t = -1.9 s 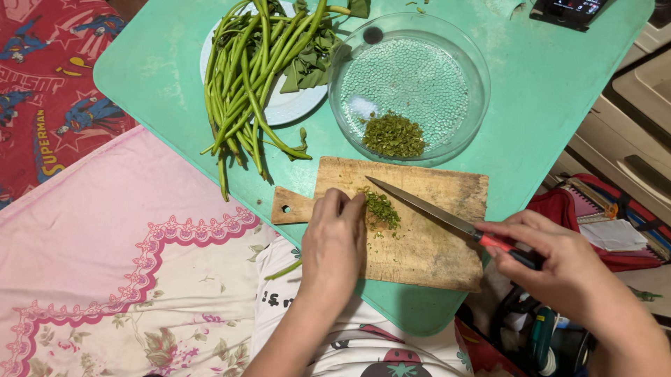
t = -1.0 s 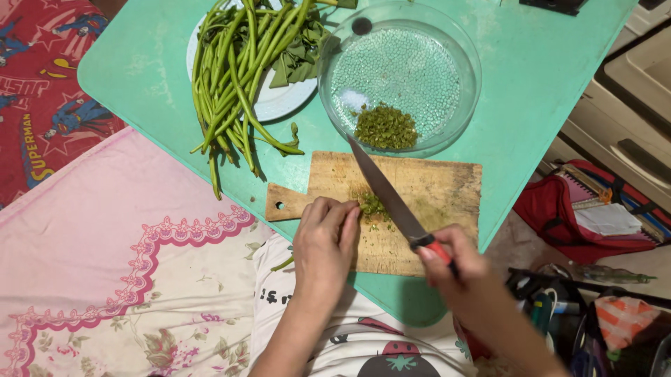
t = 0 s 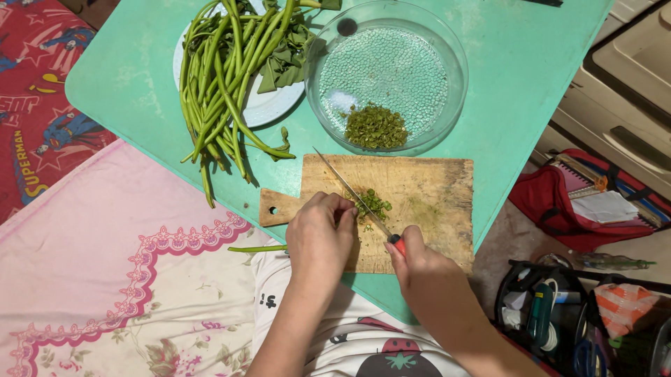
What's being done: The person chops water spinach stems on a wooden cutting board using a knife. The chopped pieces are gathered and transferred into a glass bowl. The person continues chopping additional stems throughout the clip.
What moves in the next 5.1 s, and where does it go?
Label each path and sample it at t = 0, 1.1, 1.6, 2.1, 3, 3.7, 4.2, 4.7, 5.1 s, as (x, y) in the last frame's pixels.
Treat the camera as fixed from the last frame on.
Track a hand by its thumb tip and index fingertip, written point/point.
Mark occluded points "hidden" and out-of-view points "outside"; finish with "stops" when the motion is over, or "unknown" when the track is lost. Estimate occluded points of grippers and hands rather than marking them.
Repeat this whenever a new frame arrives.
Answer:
knife with red and black handle: (376, 221) (376, 221) (376, 219) (365, 214) (381, 219) (378, 217) (376, 212) (368, 207) (376, 216)
single green water spinach stem: (278, 248) (276, 238) (280, 233) (278, 233) (278, 225) stops
right hand: (389, 251)/(409, 251) (394, 254)/(411, 250) (392, 247)/(414, 245) (380, 242)/(399, 237) (393, 245)/(415, 247) (390, 243)/(414, 245) (388, 240)/(410, 240) (379, 234)/(402, 234) (389, 244)/(411, 243)

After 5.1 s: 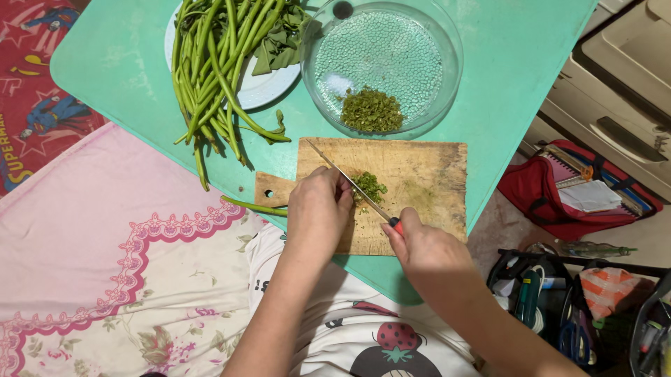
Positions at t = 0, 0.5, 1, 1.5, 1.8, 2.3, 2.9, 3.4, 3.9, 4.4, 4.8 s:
knife with red and black handle: (374, 205) (360, 194) (364, 192) (375, 206) (368, 200) (372, 198) (372, 202) (375, 205) (376, 207) (368, 200) (372, 208)
right hand: (387, 233)/(409, 232) (374, 219)/(396, 222) (376, 217)/(398, 219) (387, 232)/(409, 232) (382, 226)/(403, 227) (384, 221)/(407, 222) (384, 228)/(409, 228) (388, 227)/(414, 228) (390, 233)/(413, 234) (383, 226)/(406, 226) (385, 232)/(408, 234)

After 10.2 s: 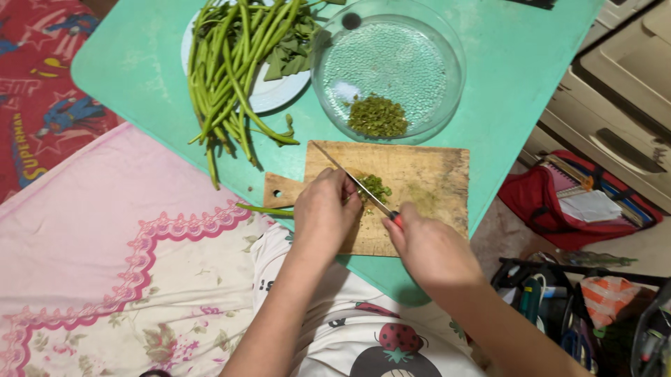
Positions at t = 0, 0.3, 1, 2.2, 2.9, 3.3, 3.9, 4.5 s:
knife with red and black handle: (375, 200) (379, 209) (384, 213) (392, 206) (390, 211) (390, 211) (388, 210) (385, 209)
left hand: (354, 197)/(346, 194) (356, 196)/(346, 193) (353, 196)/(346, 184) (356, 197)/(342, 176) (357, 196)/(343, 172) (356, 196)/(352, 189) (355, 194)/(352, 189) (353, 195)/(347, 191)
right hand: (387, 223)/(408, 224) (391, 233)/(411, 236) (394, 237)/(416, 240) (403, 232)/(425, 237) (402, 235)/(422, 239) (402, 235)/(422, 239) (401, 235)/(422, 239) (396, 235)/(417, 239)

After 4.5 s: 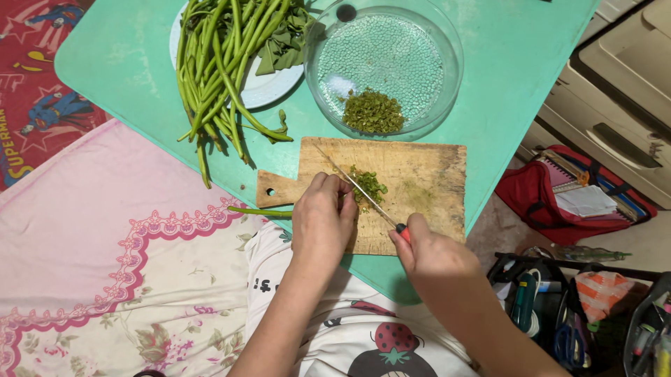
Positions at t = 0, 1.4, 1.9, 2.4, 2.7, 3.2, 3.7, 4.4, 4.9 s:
knife with red and black handle: (382, 210) (370, 205) (368, 199) (362, 201) (369, 207) (380, 213) (378, 212) (380, 205) (381, 215)
right hand: (393, 237)/(415, 241) (381, 229)/(402, 231) (380, 222)/(402, 227) (378, 228)/(397, 230) (385, 234)/(405, 237) (389, 236)/(410, 241) (390, 237)/(411, 240) (392, 227)/(413, 234) (394, 241)/(416, 244)

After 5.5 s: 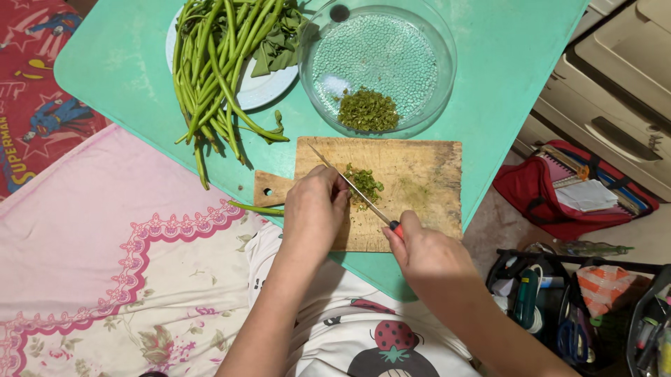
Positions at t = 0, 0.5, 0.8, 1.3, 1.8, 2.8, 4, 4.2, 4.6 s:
knife with red and black handle: (375, 209) (360, 195) (371, 205) (368, 204) (371, 201) (360, 192) (362, 198) (356, 193) (367, 196)
right hand: (386, 234)/(409, 236) (373, 220)/(395, 223) (384, 228)/(406, 231) (382, 227)/(404, 229) (384, 226)/(405, 229) (373, 216)/(395, 218) (375, 224)/(396, 226) (370, 217)/(391, 220) (377, 220)/(400, 223)

